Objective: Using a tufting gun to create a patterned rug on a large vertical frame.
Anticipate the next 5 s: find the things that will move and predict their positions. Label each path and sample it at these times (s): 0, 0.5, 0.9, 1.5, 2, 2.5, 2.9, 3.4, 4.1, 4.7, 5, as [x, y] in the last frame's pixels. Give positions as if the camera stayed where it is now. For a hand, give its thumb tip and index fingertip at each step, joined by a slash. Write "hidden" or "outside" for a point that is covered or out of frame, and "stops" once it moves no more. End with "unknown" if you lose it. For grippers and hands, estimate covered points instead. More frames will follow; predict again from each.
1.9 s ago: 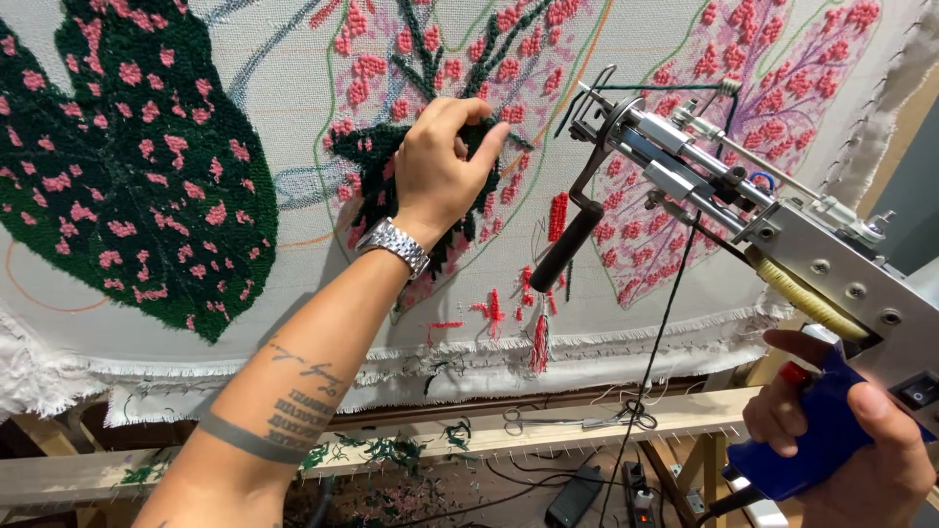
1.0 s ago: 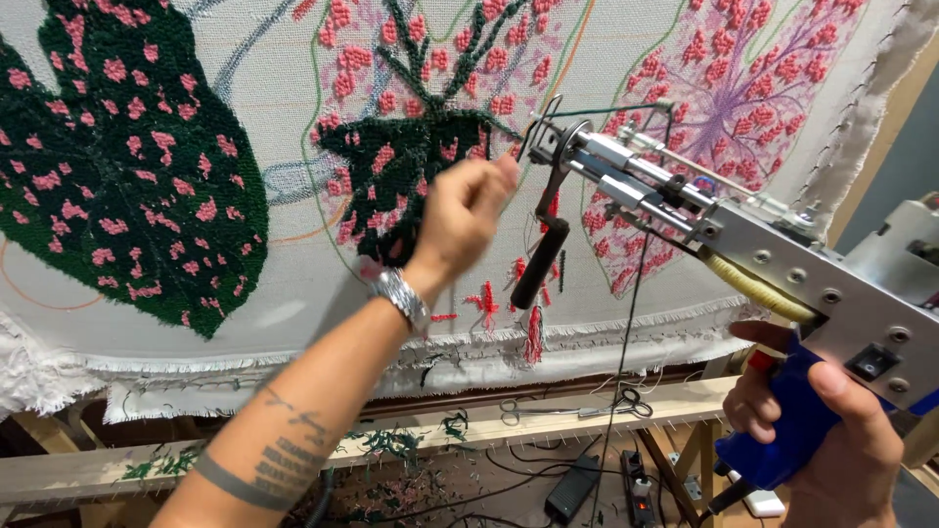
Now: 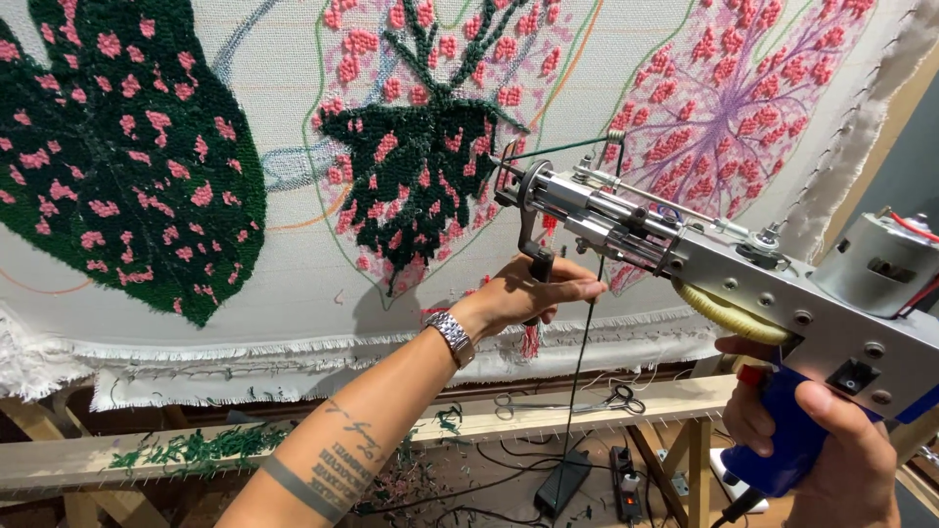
silver and blue tufting gun: [745, 286] [745, 274] [719, 261] [680, 251] [643, 218] [636, 200] [663, 222] [714, 240] [713, 252] [684, 235] [651, 223]
left hand: [593, 287]/[597, 285] [592, 295]/[587, 299] [583, 284]/[577, 287] [566, 265]/[561, 269] [555, 229]/[558, 235] [551, 206]/[557, 208] [546, 230]/[568, 210] [573, 246]/[597, 229] [577, 264]/[591, 270] [561, 259]/[581, 261] [554, 242]/[567, 243]
right hand: [810, 390]/[729, 351] [803, 375]/[748, 338] [772, 354]/[749, 316] [715, 330]/[697, 301] [651, 287]/[640, 279] [635, 269]/[632, 267] [678, 299]/[669, 273] [750, 345]/[712, 324] [766, 353]/[724, 336] [715, 318]/[702, 289] [666, 294]/[654, 285]

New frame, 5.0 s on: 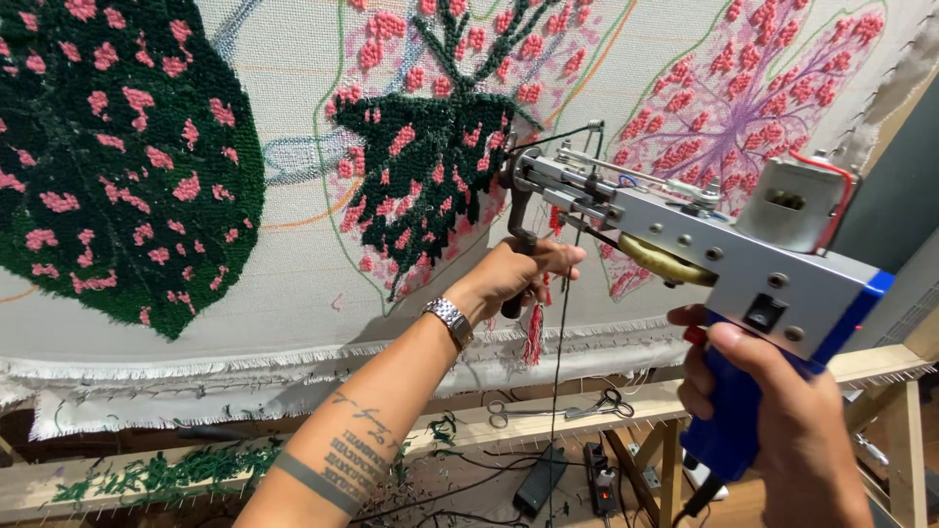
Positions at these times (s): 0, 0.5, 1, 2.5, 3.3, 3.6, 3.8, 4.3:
silver and blue tufting gun: [690, 246] [689, 232] [709, 215] [777, 276] [709, 247] [700, 243] [699, 237] [711, 220]
left hand: [572, 260]/[581, 260] [572, 239]/[577, 242] [582, 222]/[588, 223] [623, 300]/[627, 301] [593, 259]/[588, 263] [581, 250]/[580, 252] [580, 247]/[583, 244] [580, 230]/[588, 221]
right hand: [727, 328]/[702, 314] [721, 312]/[700, 303] [741, 297]/[709, 292] [849, 381]/[785, 363] [755, 332]/[719, 313] [741, 327]/[712, 318] [742, 321]/[712, 315] [755, 302]/[725, 294]

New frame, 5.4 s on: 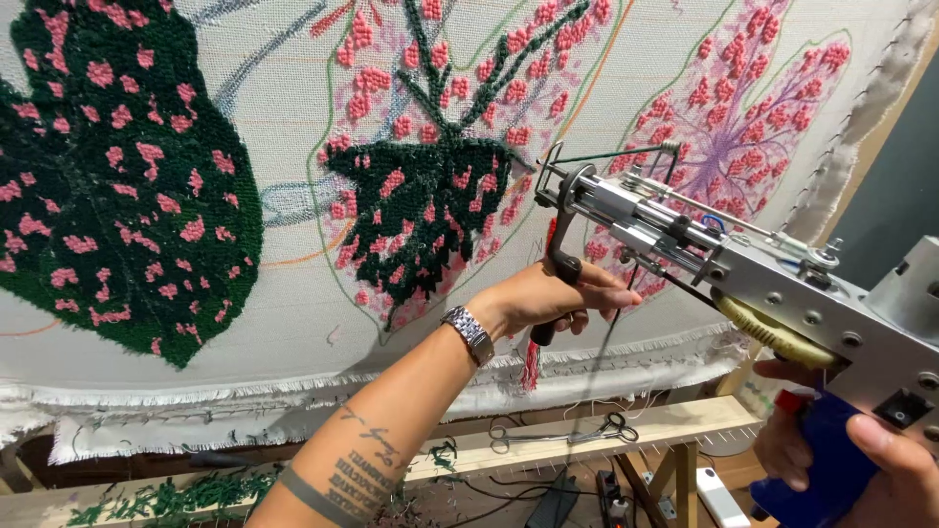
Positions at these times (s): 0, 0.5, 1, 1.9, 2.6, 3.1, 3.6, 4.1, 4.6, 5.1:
silver and blue tufting gun: [792, 305] [735, 281] [693, 270] [652, 259] [682, 242] [755, 282] [812, 314] [829, 322] [837, 336] [832, 343]
left hand: [628, 298]/[632, 305] [600, 303]/[602, 310] [585, 280]/[571, 293] [550, 253]/[546, 254] [553, 245]/[565, 234] [608, 284]/[626, 275] [636, 311]/[667, 281] [642, 314]/[691, 297] [658, 329]/[661, 363] [659, 341]/[678, 359]
right hand: [853, 423]/[771, 382] [805, 377]/[740, 342] [741, 347]/[700, 326] [670, 331]/[635, 335] [712, 328]/[663, 311] [831, 398]/[742, 358] [890, 434]/[798, 387] [901, 432]/[801, 391] [901, 439]/[796, 400] [907, 431]/[795, 390]

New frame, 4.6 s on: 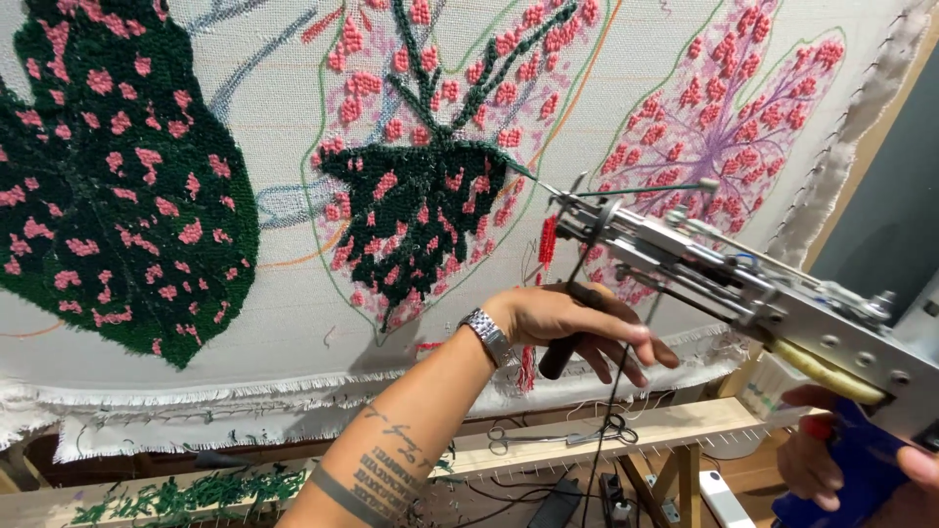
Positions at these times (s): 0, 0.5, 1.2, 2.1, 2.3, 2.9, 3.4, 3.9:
silver and blue tufting gun: [825, 334] [820, 342] [803, 359] [797, 364] [791, 364] [769, 285] [685, 317] [618, 383]
left hand: [641, 328]/[645, 362] [643, 340]/[664, 359] [617, 384]/[631, 393] [628, 366]/[651, 368] [622, 366]/[648, 367] [596, 267]/[611, 276] [530, 320]/[549, 311] [479, 391]/[499, 390]
right hand: [892, 439]/[789, 399] [898, 430]/[788, 389] [881, 441]/[783, 401] [869, 456]/[779, 418] [860, 453]/[767, 417] [851, 399]/[765, 367] [795, 380]/[727, 331] [679, 381]/[668, 365]

